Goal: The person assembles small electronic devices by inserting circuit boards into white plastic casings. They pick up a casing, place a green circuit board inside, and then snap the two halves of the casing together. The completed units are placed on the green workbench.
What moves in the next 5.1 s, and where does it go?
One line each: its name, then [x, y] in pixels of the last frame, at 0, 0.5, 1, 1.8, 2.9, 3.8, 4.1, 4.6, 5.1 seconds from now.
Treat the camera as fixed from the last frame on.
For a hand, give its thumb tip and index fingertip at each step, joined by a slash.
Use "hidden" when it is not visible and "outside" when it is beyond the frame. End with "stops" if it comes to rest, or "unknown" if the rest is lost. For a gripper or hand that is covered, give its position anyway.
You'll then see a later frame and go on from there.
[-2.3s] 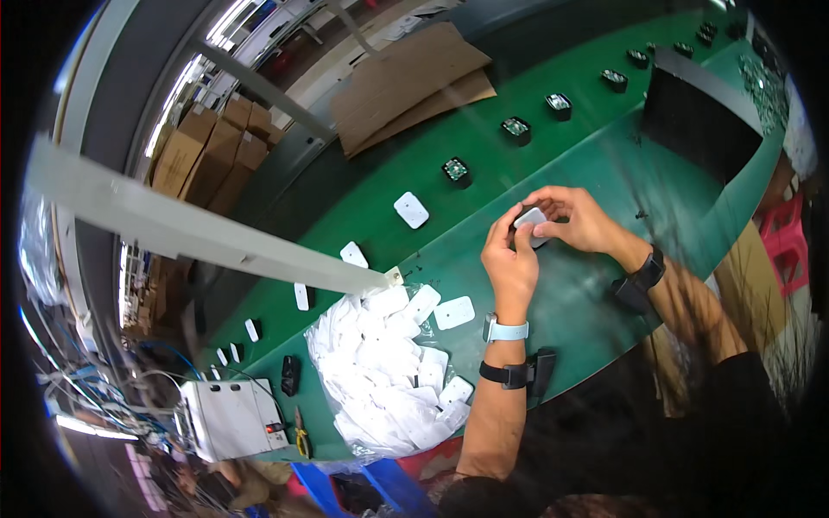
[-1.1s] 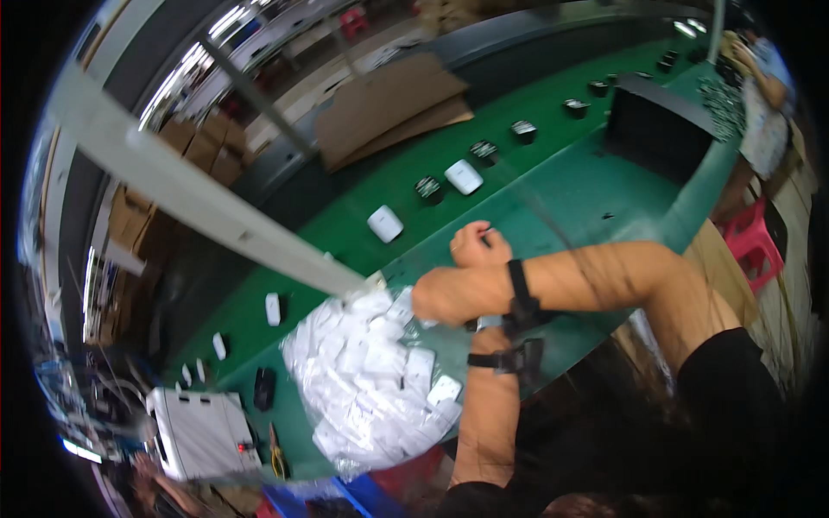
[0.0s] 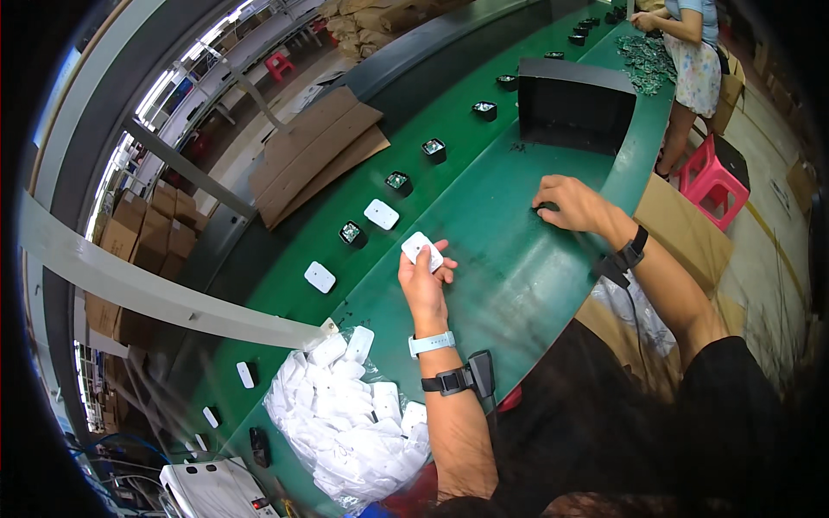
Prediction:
white plastic lid: [421, 251] [424, 249] [421, 254] [422, 256] [433, 251] [425, 218] [446, 204] [431, 237] [428, 243]
black casing with circuit board: [352, 234] [352, 234] [352, 234] [352, 234] [352, 234] [330, 256] [344, 236] [412, 240] [420, 236]
tiny black plastic insert: [534, 208] [491, 223] [441, 241] [435, 239] hidden [429, 209] [450, 194] [432, 226] hidden
left hand: [424, 245]/[426, 240] [427, 245]/[429, 239] [426, 247]/[427, 242] [440, 250]/[435, 243] [437, 249]/[433, 244] [338, 258]/[314, 264] [348, 246]/[318, 239] [403, 263]/[392, 247] [428, 260]/[410, 243]
right hand: [546, 212]/[542, 208] [498, 219]/[496, 218] [446, 242]/[444, 236] [444, 236]/[442, 234] [440, 242]/[437, 233] [439, 219]/[413, 199] [464, 202]/[434, 185] [445, 233]/[420, 223] [444, 252]/[421, 228]

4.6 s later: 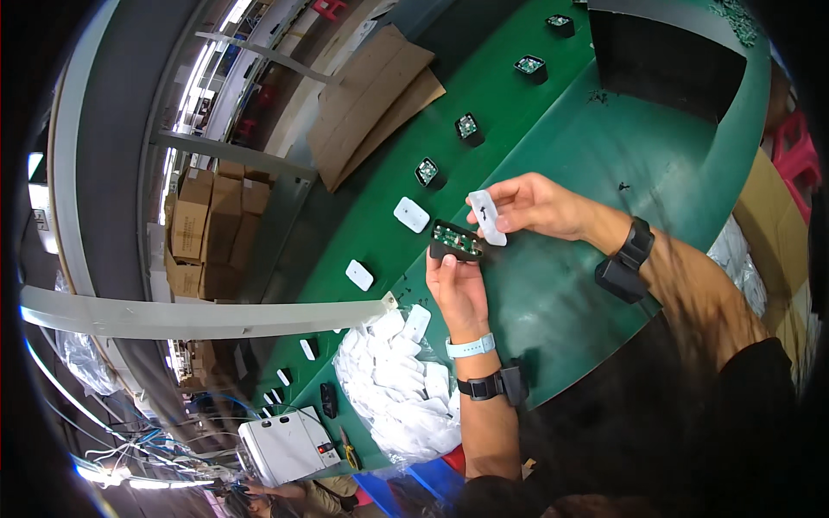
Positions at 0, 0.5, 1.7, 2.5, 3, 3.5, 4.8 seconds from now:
white plastic lid: [487, 218] [477, 224] [481, 231] [478, 249] [494, 171] [478, 128] [445, 166]
black casing with circuit board: [455, 242] [466, 234] [479, 237] [475, 238] [496, 178] [480, 137] [447, 171]
white plastic lid: [416, 324] [416, 324] [416, 324] [416, 324] [416, 324] [416, 324] [468, 248]
left hand: [452, 254]/[442, 231] [483, 246]/[463, 223] [483, 242]/[461, 215] [475, 254]/[454, 227] [477, 233]/[462, 220] [461, 262]/[437, 253] [486, 228]/[488, 211]
right hand: [498, 225]/[471, 207] [498, 243]/[474, 208] [496, 246]/[472, 215] [491, 255]/[480, 224] [498, 176]/[503, 159] [475, 132]/[479, 109] [569, 222]/[563, 200]

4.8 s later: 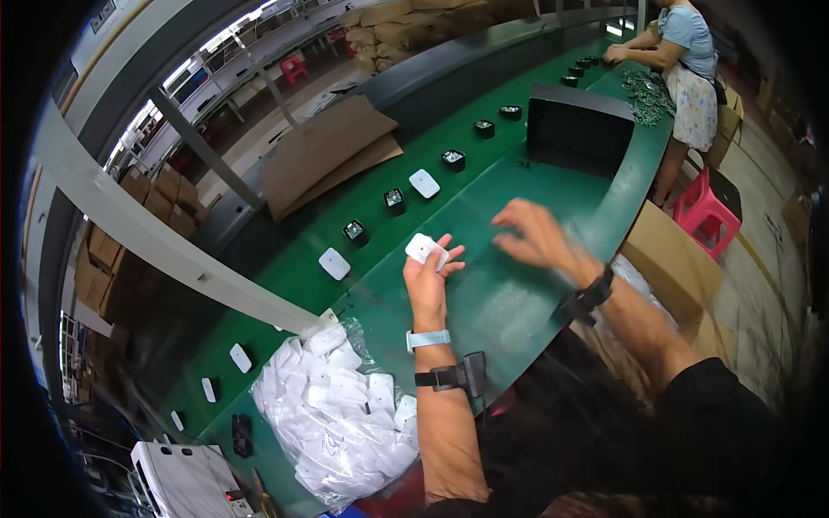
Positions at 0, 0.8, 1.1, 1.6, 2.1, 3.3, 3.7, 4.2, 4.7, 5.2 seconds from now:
white plastic lid: [426, 251] [431, 249] [434, 248] [427, 246] [428, 249] [434, 244] [437, 247] [436, 248] [448, 207] [452, 212]
black casing with circuit board: [355, 233] [355, 233] [355, 233] [355, 233] [355, 233] [355, 233] [355, 233] [355, 233] [318, 259] [404, 255]
tiny black plastic insert: hidden hidden hidden [432, 235] [432, 242] hidden hidden [435, 250] [444, 209] [447, 214]
left hand: [435, 247]/[436, 237] [436, 251]/[436, 241] [441, 250]/[440, 240] [436, 252]/[433, 240] [441, 254]/[438, 246] [433, 252]/[433, 247] [434, 255]/[434, 249] [428, 255]/[435, 248] [323, 263]/[309, 263] [405, 261]/[383, 245]
right hand: [504, 239]/[499, 224] [545, 204]/[544, 204] [525, 201]/[523, 198] [440, 236]/[439, 233] [443, 242]/[443, 239] [443, 244]/[438, 242] [443, 247]/[440, 242] [447, 264]/[422, 239] [452, 216]/[426, 203] [456, 218]/[426, 211]

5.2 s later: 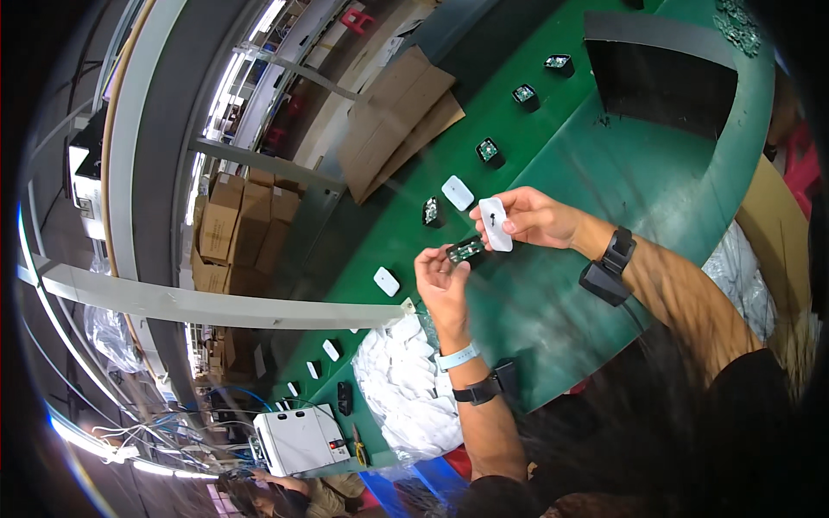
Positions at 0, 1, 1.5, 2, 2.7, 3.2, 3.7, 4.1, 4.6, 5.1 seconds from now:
white plastic lid: [495, 224] [477, 251] [480, 248] [493, 246] [477, 154] [468, 179] stops
black casing with circuit board: [465, 251] [468, 253] [481, 255] [490, 250] [480, 159] [471, 183] stops
white plastic lid: hidden [406, 328] [406, 328] [406, 328] [406, 328] [406, 328] [407, 327] [390, 303] [456, 264] [481, 253]
tiny black plastic insert: hidden hidden hidden hidden hidden hidden hidden [621, 192] [558, 218] [485, 246]
left hand: [463, 263]/[439, 250] [481, 257]/[464, 241] [480, 251]/[473, 234] [494, 246]/[484, 228] [474, 251]/[469, 247] [429, 287]/[400, 292] [432, 300]/[406, 295] [422, 290]/[411, 276] [471, 264]/[442, 246] [493, 258]/[460, 241]
right hand: [502, 229]/[472, 217] [493, 266]/[476, 237] [494, 260]/[480, 229] [507, 243]/[491, 222] [474, 157]/[480, 146] [579, 227]/[582, 221] [653, 184]/[646, 177] [632, 193]/[629, 189] [556, 211]/[552, 204] [496, 245]/[491, 238]

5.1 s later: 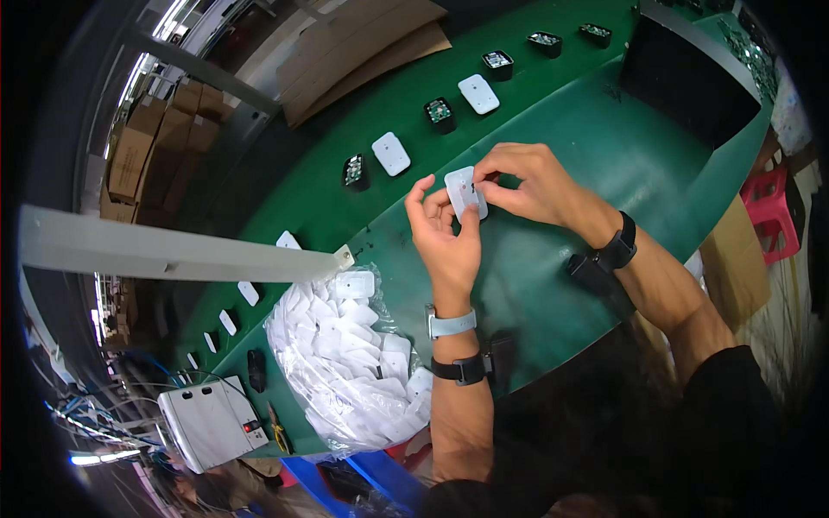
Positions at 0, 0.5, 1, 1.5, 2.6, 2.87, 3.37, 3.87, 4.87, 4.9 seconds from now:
white plastic lid: [465, 194] [469, 194] [471, 193] [474, 195] [460, 185] [456, 186] [449, 187] [437, 194] [471, 192] [471, 192]
black casing with circuit board: [355, 171] [355, 171] [355, 171] [355, 171] [355, 171] [322, 200] [314, 184] [511, 171] [488, 176] [487, 177]
tiny black plastic insert: [473, 186] [475, 189] hidden hidden hidden hidden [456, 179] [437, 191] hidden hidden
left hand: [475, 205]/[436, 176] [480, 201]/[460, 179] [480, 199]/[462, 176] [474, 201]/[461, 181] [466, 187]/[466, 182] [476, 184]/[470, 181] [464, 183]/[458, 174] [417, 199]/[437, 175] [454, 194]/[455, 172] [452, 194]/[453, 174]
right hand: [488, 187]/[483, 178] [486, 191]/[483, 183] [487, 192]/[481, 185] [488, 187]/[477, 164] [417, 164]/[392, 141] [356, 187]/[325, 195] [309, 180]/[296, 173] [499, 137]/[489, 145] [483, 161]/[475, 154] [481, 165]/[475, 157]

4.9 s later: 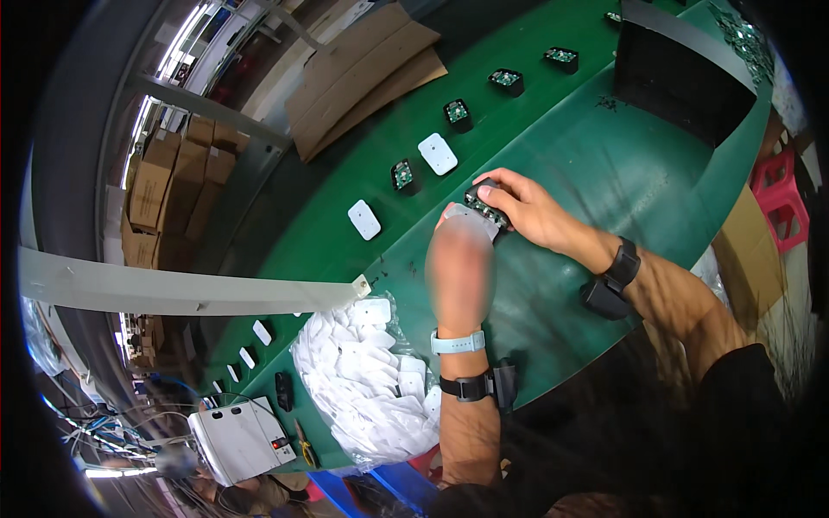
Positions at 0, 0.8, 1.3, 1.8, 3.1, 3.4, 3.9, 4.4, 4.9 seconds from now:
black casing with circuit board: [487, 206] [485, 213] [481, 214] [477, 206] [466, 218] [443, 230] [487, 262] [477, 263] [488, 262]
left hand: [455, 225]/[456, 204] [473, 226]/[471, 207] [479, 231]/[462, 207] [481, 228]/[452, 206] [482, 233]/[434, 207] [429, 238]/[413, 206] [476, 232]/[486, 239] stops
right hand: [480, 195]/[475, 187] [483, 217]/[476, 192] [485, 229]/[475, 202] [489, 218]/[464, 184] [485, 221]/[463, 198] [492, 210]/[473, 193] [488, 212]/[481, 204] [501, 232]/[495, 227] [506, 235]/[498, 229]

